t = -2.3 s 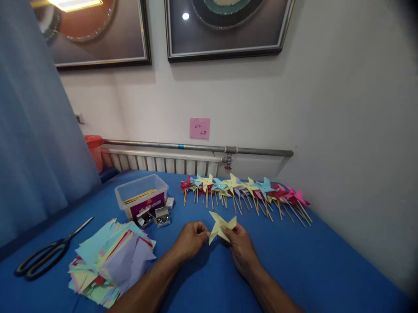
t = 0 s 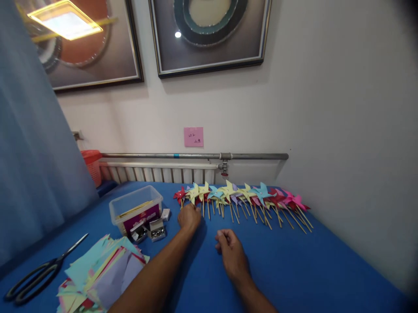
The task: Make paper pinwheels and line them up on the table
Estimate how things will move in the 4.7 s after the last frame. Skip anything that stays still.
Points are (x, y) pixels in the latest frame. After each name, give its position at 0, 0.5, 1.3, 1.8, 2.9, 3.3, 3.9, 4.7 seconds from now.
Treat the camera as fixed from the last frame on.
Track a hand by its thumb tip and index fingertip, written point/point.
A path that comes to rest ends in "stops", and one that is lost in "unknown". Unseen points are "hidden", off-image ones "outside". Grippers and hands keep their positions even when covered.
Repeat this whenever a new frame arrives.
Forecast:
purple pinwheel paper: (118, 275) (118, 275) (118, 275) (119, 285) (202, 242) (204, 240) (205, 243) (207, 245)
left hand: (197, 208)/(197, 211) (214, 276)/(212, 278) (110, 281)/(109, 264) (107, 283)/(109, 281) (198, 231)/(193, 233) (199, 233)/(194, 236) stops
right hand: (218, 229)/(217, 236) (215, 234)/(216, 243) (210, 236)/(211, 245) (211, 236)/(211, 245) (218, 229)/(207, 226) (206, 238)/(203, 233) (209, 235)/(204, 234) (207, 239)/(205, 239)

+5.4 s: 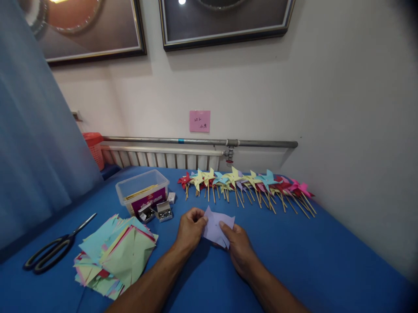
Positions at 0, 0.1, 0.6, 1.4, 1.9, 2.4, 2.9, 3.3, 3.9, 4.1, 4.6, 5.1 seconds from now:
left hand: (209, 217)/(205, 219) (208, 217)/(206, 219) (207, 223)/(216, 225) (209, 223)/(214, 226) (214, 223)/(213, 223) (214, 222)/(210, 226) (215, 223)/(211, 228) (215, 225)/(211, 229) (214, 226)/(209, 228) (213, 226)/(209, 228) (213, 228)/(212, 230) (214, 228)/(212, 230)
right hand: (218, 220)/(213, 220) (217, 221)/(213, 221) (218, 219)/(216, 225) (217, 220)/(216, 224) (218, 220)/(215, 222) (216, 221)/(213, 224) (216, 221)/(217, 219) (218, 221)/(221, 219) (216, 223)/(221, 227) (214, 225)/(216, 227) (220, 218)/(221, 221) (217, 221)/(219, 222)

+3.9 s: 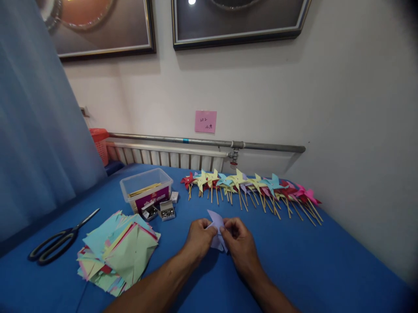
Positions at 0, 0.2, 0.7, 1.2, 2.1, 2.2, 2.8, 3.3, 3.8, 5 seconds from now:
left hand: (217, 228)/(213, 230) (217, 228)/(213, 230) (217, 230)/(215, 232) (217, 230)/(216, 232) (221, 228)/(216, 231) (222, 228)/(216, 232) (224, 228)/(217, 232) (224, 228)/(216, 232) (211, 220)/(203, 221) (221, 226)/(213, 229)
right hand: (220, 225)/(225, 230) (218, 228)/(220, 229) (225, 221)/(225, 224) (221, 224)/(223, 224) (221, 229)/(221, 223) (221, 229)/(222, 223) (222, 228)/(222, 222) (222, 223)/(223, 220) (224, 232)/(216, 221) (222, 227)/(223, 236)

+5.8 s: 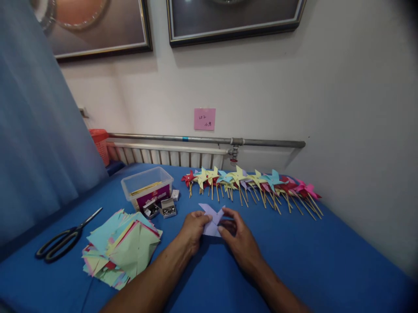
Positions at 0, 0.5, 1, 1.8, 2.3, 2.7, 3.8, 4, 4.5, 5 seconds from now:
purple pinwheel paper: (214, 221) (210, 214) (215, 216) (216, 217) (218, 219) (220, 221) (225, 221) stops
left hand: (215, 215)/(209, 217) (215, 216)/(208, 217) (216, 217)/(210, 221) (219, 217)/(212, 222) (220, 219)/(215, 223) (220, 220)/(215, 224) (168, 208)/(169, 209) stops
right hand: (221, 226)/(220, 213) (215, 224)/(211, 224) (217, 223)/(218, 229) (218, 221)/(222, 227) (217, 219)/(215, 217) (219, 221)/(217, 220) (225, 220)/(229, 223) (224, 220)/(225, 221) stops

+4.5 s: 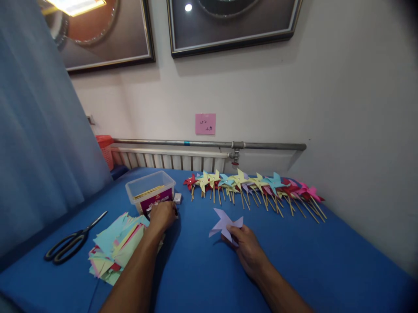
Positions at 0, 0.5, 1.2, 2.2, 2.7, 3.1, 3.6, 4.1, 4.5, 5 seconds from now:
left hand: (172, 210)/(174, 212) (171, 213)/(171, 213) (173, 209)/(173, 209) (196, 230)/(197, 231) (198, 224)/(200, 228) (222, 229)/(226, 231) (222, 228)/(224, 230) (221, 226)/(222, 229) stops

